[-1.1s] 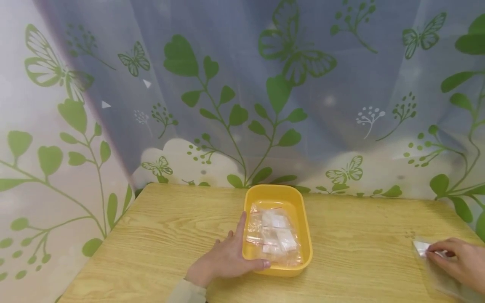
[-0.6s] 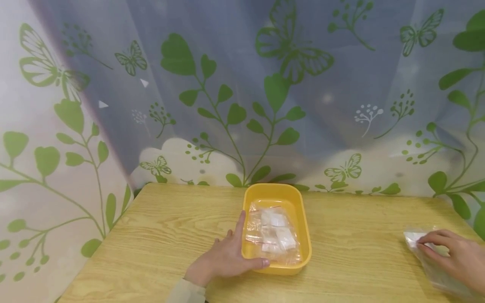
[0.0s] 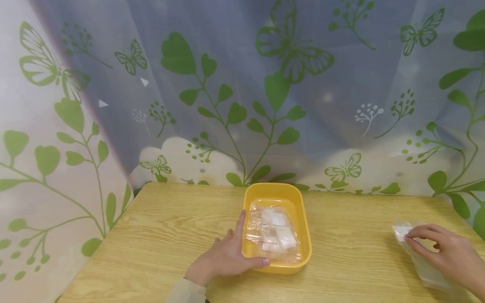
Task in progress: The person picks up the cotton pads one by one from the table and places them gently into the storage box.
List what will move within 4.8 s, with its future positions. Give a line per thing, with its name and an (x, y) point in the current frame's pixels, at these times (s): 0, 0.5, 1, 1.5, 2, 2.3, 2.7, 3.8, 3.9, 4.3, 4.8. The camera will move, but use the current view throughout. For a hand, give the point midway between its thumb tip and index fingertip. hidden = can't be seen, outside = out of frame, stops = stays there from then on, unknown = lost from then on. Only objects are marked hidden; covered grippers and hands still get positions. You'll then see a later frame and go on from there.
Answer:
cotton pad in clear plastic bag: (418, 255) (400, 247) (380, 238) (360, 231) (349, 225) (338, 220) (322, 217) (287, 211) (285, 212) (280, 221) (277, 227)
right hand: (396, 238) (384, 228) (368, 223) (351, 218) (341, 213) (332, 208) (317, 204) (283, 197) (282, 195) (279, 197) (275, 203)

